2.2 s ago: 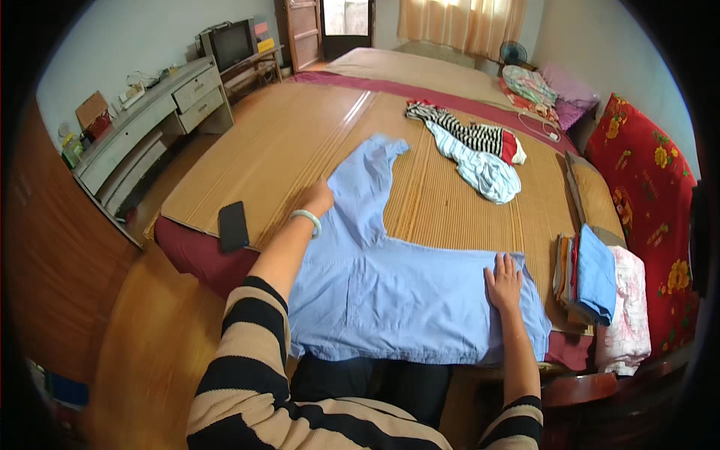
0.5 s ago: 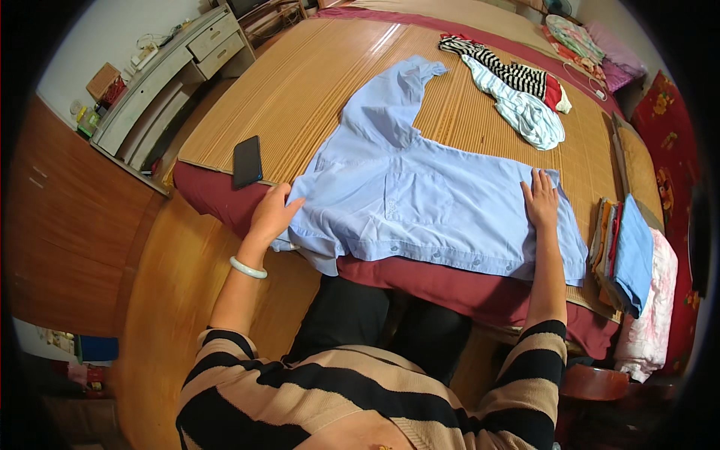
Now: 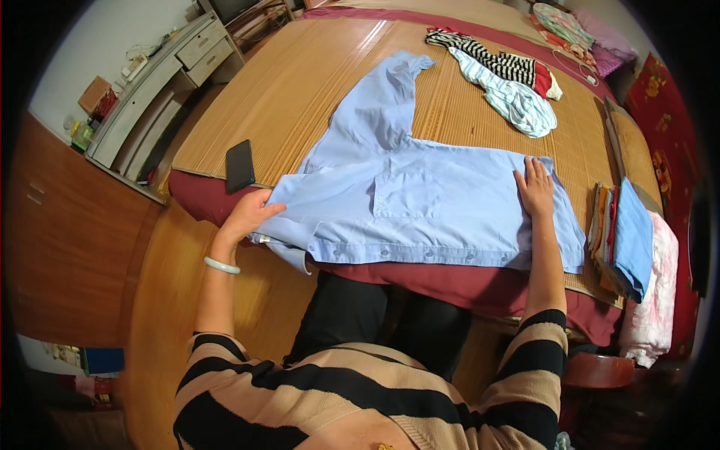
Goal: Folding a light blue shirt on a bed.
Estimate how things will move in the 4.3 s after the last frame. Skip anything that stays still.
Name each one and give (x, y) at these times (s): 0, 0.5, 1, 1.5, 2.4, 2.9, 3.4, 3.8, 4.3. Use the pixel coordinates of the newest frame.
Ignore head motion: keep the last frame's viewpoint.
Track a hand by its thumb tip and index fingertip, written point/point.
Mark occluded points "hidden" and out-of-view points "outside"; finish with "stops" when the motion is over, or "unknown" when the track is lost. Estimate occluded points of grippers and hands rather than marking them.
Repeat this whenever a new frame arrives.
light blue button-up shirt: (405, 191) (411, 190) (416, 188) (422, 185) (400, 185) (410, 181) (430, 180) stops
left hand: (285, 207)/(280, 207) (366, 192)/(360, 166) (403, 169)/(398, 139) unknown

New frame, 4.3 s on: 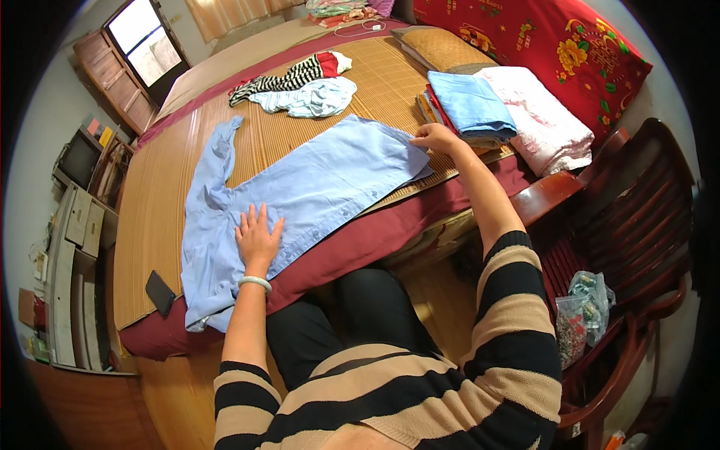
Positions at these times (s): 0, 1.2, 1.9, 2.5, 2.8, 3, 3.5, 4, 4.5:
right hand: (409, 142)/(417, 142) (404, 138)/(406, 137) (356, 121)/(363, 121) (323, 135)/(330, 123) (315, 177)/(315, 157) (374, 146)/(382, 130) (299, 199)/(294, 177) (330, 153)/(340, 136) (365, 171)/(374, 150)

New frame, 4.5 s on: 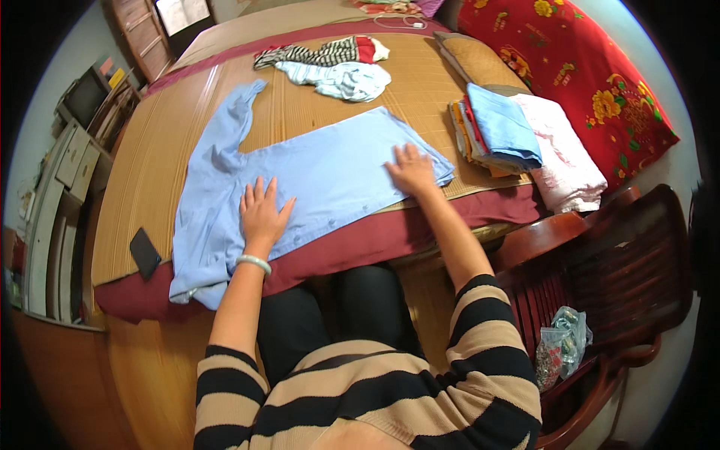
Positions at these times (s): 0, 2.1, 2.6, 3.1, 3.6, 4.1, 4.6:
left hand: (293, 201)/(273, 178) (243, 201)/(223, 187) (269, 193)/(246, 179) stops
right hand: (385, 165)/(397, 147) (416, 180)/(431, 161) (341, 181)/(348, 162) (328, 165)/(329, 143) (368, 146)/(380, 129) (327, 179)/(331, 156) (416, 155)/(423, 145)

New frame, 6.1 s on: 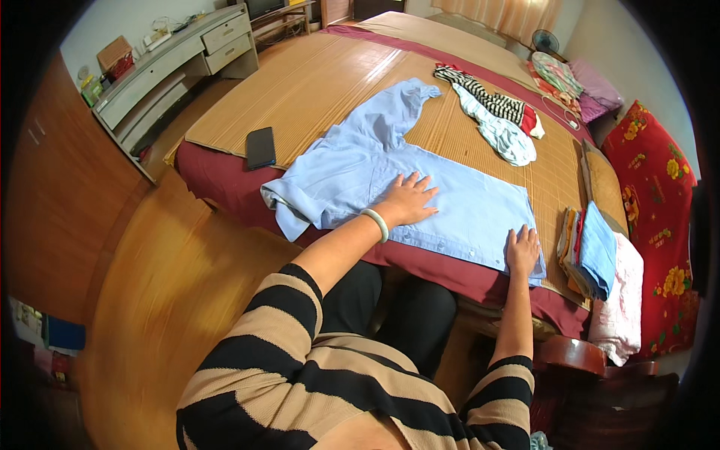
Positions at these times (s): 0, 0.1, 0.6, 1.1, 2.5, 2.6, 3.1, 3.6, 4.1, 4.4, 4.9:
left hand: (431, 207)/(430, 183) (422, 202)/(419, 177) (355, 170)/(335, 148) (363, 181)/(351, 156) (351, 176)/(337, 153) (369, 181)/(353, 158) (429, 215)/(422, 187) (343, 177)/(331, 153) (431, 234)/(430, 203) (377, 212)/(375, 182) (360, 193)/(348, 167)

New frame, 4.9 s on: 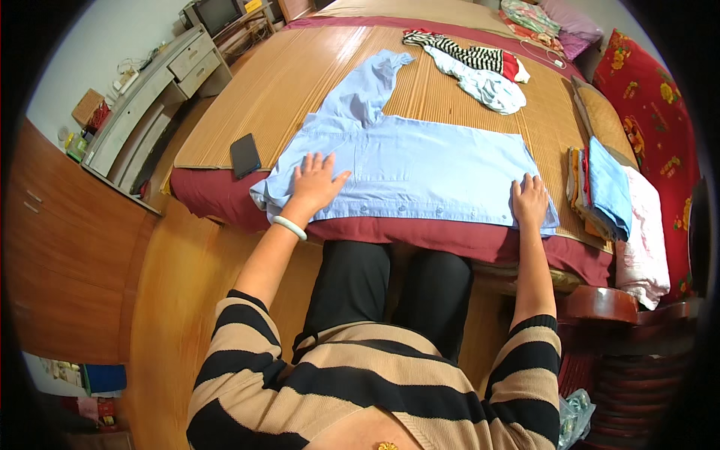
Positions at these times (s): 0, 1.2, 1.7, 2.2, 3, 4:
light blue button-up shirt: (382, 160) (399, 161) (396, 161) (402, 161) (400, 165) (411, 163)
left hand: (347, 175)/(330, 153) (389, 139)/(377, 128) (388, 143)/(368, 122) (386, 144)/(367, 124) unknown
right hand: (516, 181)/(530, 173) (515, 184)/(530, 176) (514, 183)/(529, 175) (462, 164)/(475, 157) (509, 156)/(525, 149) (514, 176)/(530, 166)

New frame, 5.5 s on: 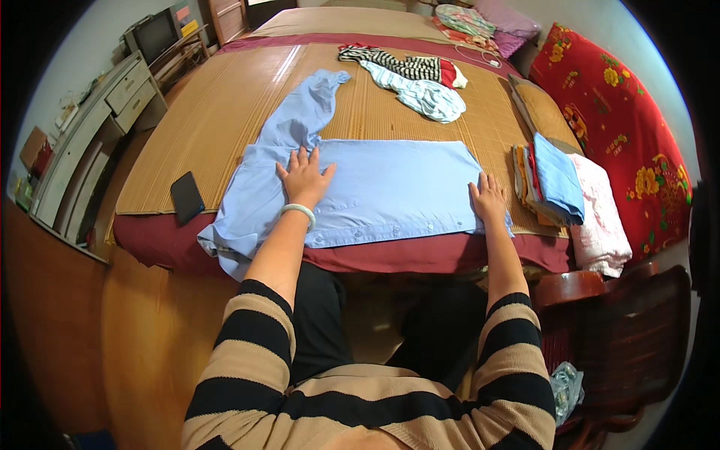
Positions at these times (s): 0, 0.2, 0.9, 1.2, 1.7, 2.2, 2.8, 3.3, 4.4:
left hand: (331, 168)/(311, 149) (330, 168)/(310, 150) (356, 186)/(356, 163) (353, 197)/(342, 171) (317, 185)/(298, 164) (363, 182)/(353, 157) (355, 178)/(342, 155) (351, 187)/(337, 163) (344, 183)/(329, 160)
right hand: (470, 185)/(484, 173) (469, 186)/(483, 174) (375, 189)/(379, 170) (393, 194)/(401, 171) (469, 192)/(487, 183) (387, 179)/(392, 159) (412, 183)/(423, 167) (454, 192)/(469, 179) (444, 187)/(461, 175)

